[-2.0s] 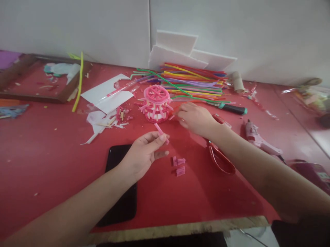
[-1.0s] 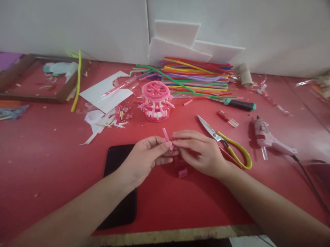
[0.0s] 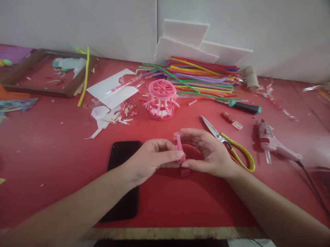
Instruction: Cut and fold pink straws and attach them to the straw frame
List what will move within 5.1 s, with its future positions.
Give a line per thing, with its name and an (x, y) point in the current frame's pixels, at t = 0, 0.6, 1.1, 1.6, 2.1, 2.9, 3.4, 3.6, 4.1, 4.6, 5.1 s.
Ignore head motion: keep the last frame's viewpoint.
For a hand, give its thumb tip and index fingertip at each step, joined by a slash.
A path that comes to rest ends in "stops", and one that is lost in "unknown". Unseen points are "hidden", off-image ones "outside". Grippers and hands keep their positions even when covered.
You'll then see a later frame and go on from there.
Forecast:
bunch of short pink straw pieces: (180, 148) (182, 150) (183, 150) (180, 149) (182, 151) (177, 144) (176, 144) (175, 143) (174, 144) (173, 144) (176, 141)
left hand: (185, 153)/(177, 155) (185, 153)/(181, 157) (187, 157)/(184, 157) (186, 155)/(183, 155) (188, 160)/(184, 161) (182, 149)/(180, 148) (183, 151)/(183, 148) (182, 150)/(179, 150) (183, 152)/(178, 155) (183, 152)/(184, 154) (182, 147)/(180, 151)
right hand: (184, 166)/(182, 133) (183, 169)/(185, 135) (181, 168)/(183, 133) (179, 165)/(178, 136) (179, 173)/(178, 137) (180, 158)/(180, 150) (183, 159)/(180, 158) (183, 159)/(179, 157) (183, 161)/(178, 161) (180, 157)/(186, 150) (180, 157)/(185, 159)

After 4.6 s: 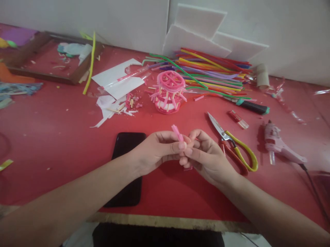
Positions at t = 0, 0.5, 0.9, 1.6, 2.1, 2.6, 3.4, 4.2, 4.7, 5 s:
bunch of short pink straw pieces: (179, 137) (182, 135) (182, 137) (180, 137) (179, 132) (178, 130) (173, 127) (180, 135) (184, 138) (184, 138)
left hand: (190, 145)/(190, 147) (188, 141)/(186, 145) (190, 146)/(184, 152) (191, 147)/(189, 149) (187, 139)/(186, 144) (186, 139)/(181, 143) (182, 133)/(179, 136) (189, 142)/(187, 146) (193, 149)/(189, 151) (194, 149)/(189, 151)
right hand: (186, 150)/(192, 145) (185, 151)/(190, 152) (189, 150)/(191, 152) (188, 151)/(188, 155) (186, 148)/(184, 151) (188, 143)/(192, 143) (191, 150)/(187, 148) (194, 143)/(193, 144) (190, 144)/(192, 143) (190, 143)/(192, 145)

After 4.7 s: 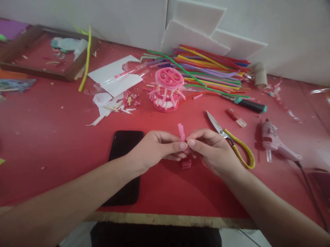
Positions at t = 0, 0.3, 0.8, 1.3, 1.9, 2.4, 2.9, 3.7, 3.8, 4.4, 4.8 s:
bunch of short pink straw pieces: (183, 137) (183, 136) (171, 121) (170, 121) (169, 120) (168, 120) (169, 120) (170, 121) (170, 120) (183, 135) (186, 141)
left hand: (192, 147)/(187, 149) (192, 147)/(187, 149) (181, 128)/(177, 134) (181, 128)/(177, 134) (180, 126)/(176, 133) (180, 128)/(174, 134) (180, 127)/(172, 133) (181, 127)/(176, 133) (181, 127)/(176, 133) (192, 146)/(186, 150) (192, 151)/(187, 157)
right hand: (188, 142)/(190, 141) (188, 141)/(190, 143) (199, 133)/(196, 127) (200, 140)/(198, 127) (198, 136)/(200, 125) (212, 117)/(216, 110) (222, 119)/(237, 98) (201, 145)/(203, 142) (201, 143)/(200, 143) (190, 154)/(192, 130) (185, 157)/(186, 143)

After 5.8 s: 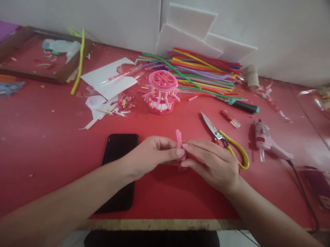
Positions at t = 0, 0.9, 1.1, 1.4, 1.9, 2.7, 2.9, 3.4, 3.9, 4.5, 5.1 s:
bunch of short pink straw pieces: (180, 144) (181, 146) (182, 146) (182, 146) (181, 143) (181, 142) (181, 142) (180, 140) (180, 139) (180, 140) (186, 148)
left hand: (189, 157)/(184, 158) (189, 160)/(184, 161) (188, 157)/(184, 161) (188, 155)/(185, 162) (185, 149)/(182, 156) (186, 149)/(180, 154) (186, 149)/(181, 155) (187, 149)/(183, 154) (186, 147)/(183, 152) (187, 152)/(182, 155) (194, 163)/(188, 168)
right hand: (183, 161)/(182, 150) (183, 158)/(181, 151) (181, 160)/(181, 151) (183, 161)/(182, 152) (181, 162)/(180, 148) (183, 154)/(180, 146) (184, 153)/(179, 146) (185, 151)/(179, 145) (185, 150)/(179, 145) (185, 153)/(178, 145) (186, 158)/(183, 155)

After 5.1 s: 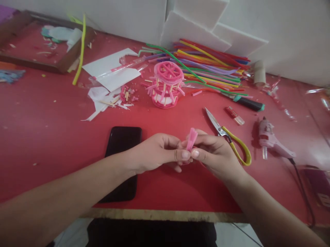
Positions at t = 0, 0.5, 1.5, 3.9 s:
bunch of short pink straw pieces: (191, 141) (198, 139) (197, 138) (188, 139)
scissors with yellow and red handles: (227, 136) (227, 136) (227, 136) (228, 179)
left hand: (199, 156)/(192, 161) (201, 165)/(196, 155) (197, 156)/(191, 152) (187, 148)/(183, 156)
right hand: (190, 151)/(187, 148) (196, 138)/(197, 151) (194, 140)/(192, 146) (226, 196)/(227, 194)

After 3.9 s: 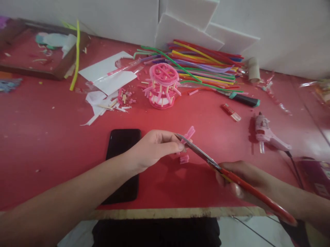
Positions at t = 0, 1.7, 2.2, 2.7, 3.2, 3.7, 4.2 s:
bunch of short pink straw pieces: (186, 138) (180, 137) (181, 139) (174, 127) (176, 128) (182, 144) hidden
scissors with yellow and red handles: (227, 174) (220, 168) (228, 154) (236, 142) (222, 127) (226, 125) (226, 125)
left hand: (186, 147)/(182, 154) (183, 143)/(177, 147) (184, 144)/(179, 150) (178, 129)/(177, 135) (181, 130)/(181, 137) (182, 146)/(179, 149) (181, 152)/(178, 152)
right hand: (225, 191)/(227, 190) (207, 185)/(229, 185) unknown

